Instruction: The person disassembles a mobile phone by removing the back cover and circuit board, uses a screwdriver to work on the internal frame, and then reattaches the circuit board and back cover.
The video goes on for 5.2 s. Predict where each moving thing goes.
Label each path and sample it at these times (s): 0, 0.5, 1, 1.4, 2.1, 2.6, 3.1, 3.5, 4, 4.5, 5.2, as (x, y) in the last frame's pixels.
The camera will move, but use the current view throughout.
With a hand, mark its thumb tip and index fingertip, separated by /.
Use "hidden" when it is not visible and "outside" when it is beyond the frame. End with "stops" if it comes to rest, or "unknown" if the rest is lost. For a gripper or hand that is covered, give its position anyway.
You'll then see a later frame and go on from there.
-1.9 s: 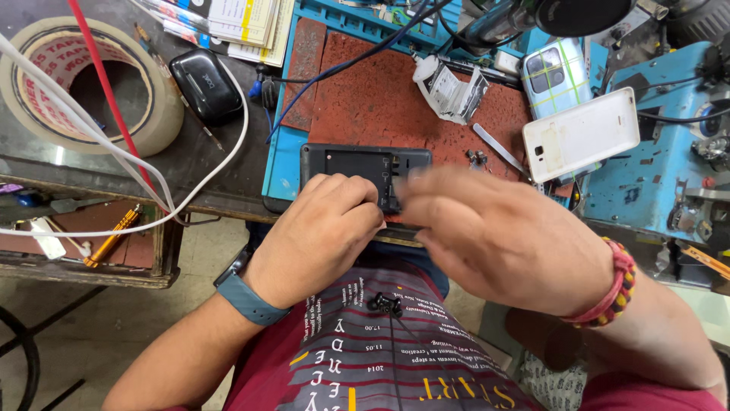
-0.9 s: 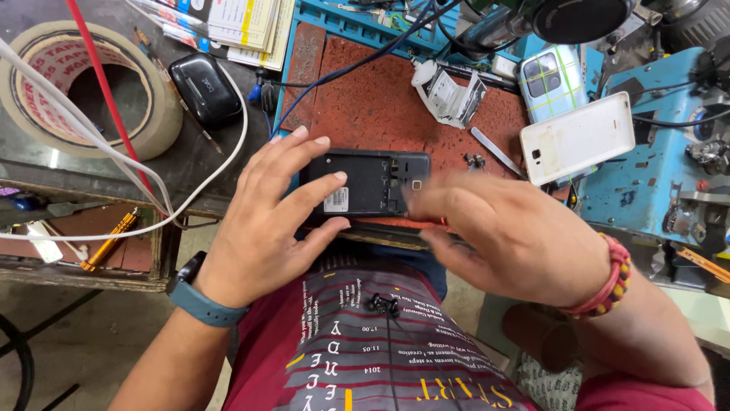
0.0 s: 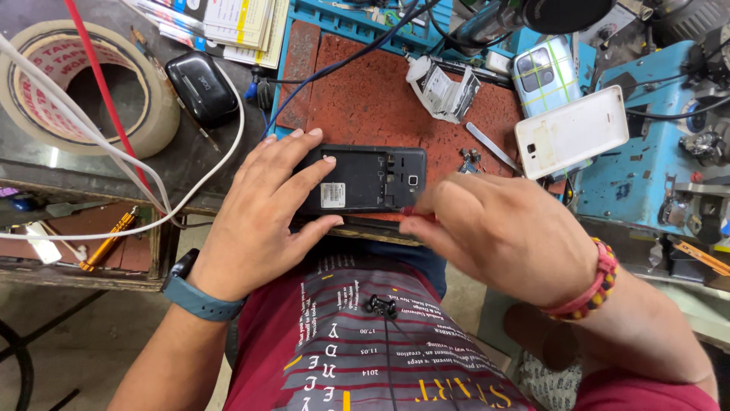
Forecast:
black phone body: (362, 179) (362, 179) (362, 178) (357, 189) (363, 205) (368, 203) (368, 198) (356, 203) (348, 186) (342, 173) (400, 176)
red precision screwdriver: (415, 211) (422, 205) (431, 209) (599, 210) (536, 213) (555, 207) (515, 164) (544, 179) (444, 160) (458, 155) (519, 196)
blue circuit board: (468, 170) (468, 170) (468, 170) (468, 170) (506, 188) (511, 198) (496, 196) stops
small dark phone components: (469, 155) (469, 155) (469, 155) (469, 155) (469, 155) (469, 155) (469, 155) (469, 155) (408, 151) (402, 160) (392, 177)
left hand: (334, 222)/(330, 160) (335, 222)/(328, 162) (335, 222)/(328, 162) (326, 237)/(328, 175) (333, 252)/(332, 183) (339, 246)/(339, 179) (337, 243)/(339, 176) (325, 247)/(318, 188) unknown
right hand: (408, 234)/(438, 214) (417, 231)/(423, 186) (435, 231)/(440, 200) (606, 204)/(668, 163) (488, 219)/(524, 176) (507, 211)/(532, 173) (486, 155)/(495, 128) (517, 162)/(535, 132) (436, 168)/(446, 145) (460, 164)/(461, 155) (488, 192)/(495, 167)

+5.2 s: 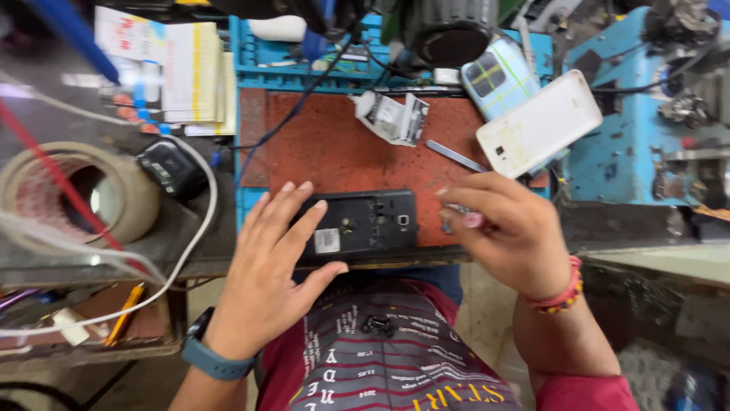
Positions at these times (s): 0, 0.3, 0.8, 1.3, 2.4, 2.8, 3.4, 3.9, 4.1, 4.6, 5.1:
black phone body: (356, 224) (364, 224) (361, 225) (339, 230) (343, 231) (343, 233) (358, 224) (363, 223) (364, 221) (364, 221) (363, 231)
red precision screwdriver: (472, 220) (517, 243) (495, 239) (381, 249) (395, 234) (384, 248) (515, 214) (530, 185) (579, 205) (490, 311) (434, 276)
blue circuit board: (455, 218) (469, 219) (449, 221) (339, 232) (357, 215) (341, 228) (347, 229) (352, 226) (354, 226) (352, 223) hidden
white phone back cover: (538, 123) (538, 123) (538, 123) (538, 123) (538, 123) (538, 123) (538, 123) (542, 127) (572, 131) (399, 277) (364, 226)
left hand: (341, 268)/(320, 203) (343, 263)/(334, 221) (343, 260)/(325, 202) (335, 265)/(319, 212) (335, 260)/(339, 245) (339, 256)/(340, 237) (344, 258)/(345, 232) (342, 264)/(339, 231) (339, 266)/(334, 230) (372, 313)/(379, 247) (356, 274)/(365, 206)
right hand: (443, 221)/(442, 198) (486, 251)/(493, 209) (462, 249)/(472, 208) (364, 259)/(358, 234) (379, 242)/(382, 215) (374, 256)/(364, 234) (478, 212)/(482, 190) (525, 184)/(520, 171) (562, 172)/(558, 173) (443, 312)/(446, 290) (409, 265)/(410, 235)

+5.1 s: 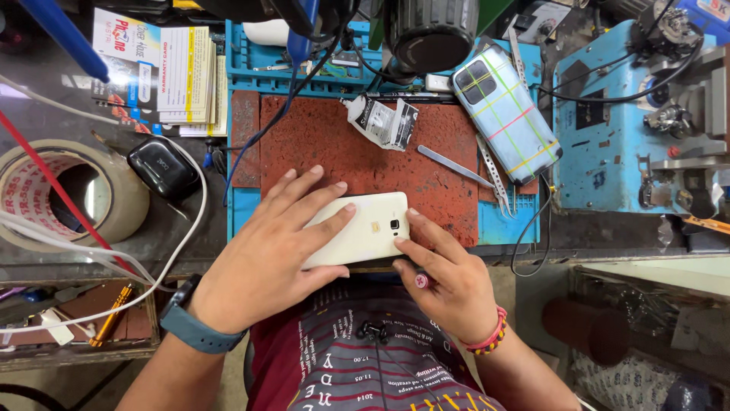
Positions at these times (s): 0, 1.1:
red precision screwdriver: (422, 281) (439, 249)
left hand: (343, 277)/(353, 210) (317, 259)/(318, 214)
right hand: (398, 269)/(398, 239) (411, 229)/(408, 202)

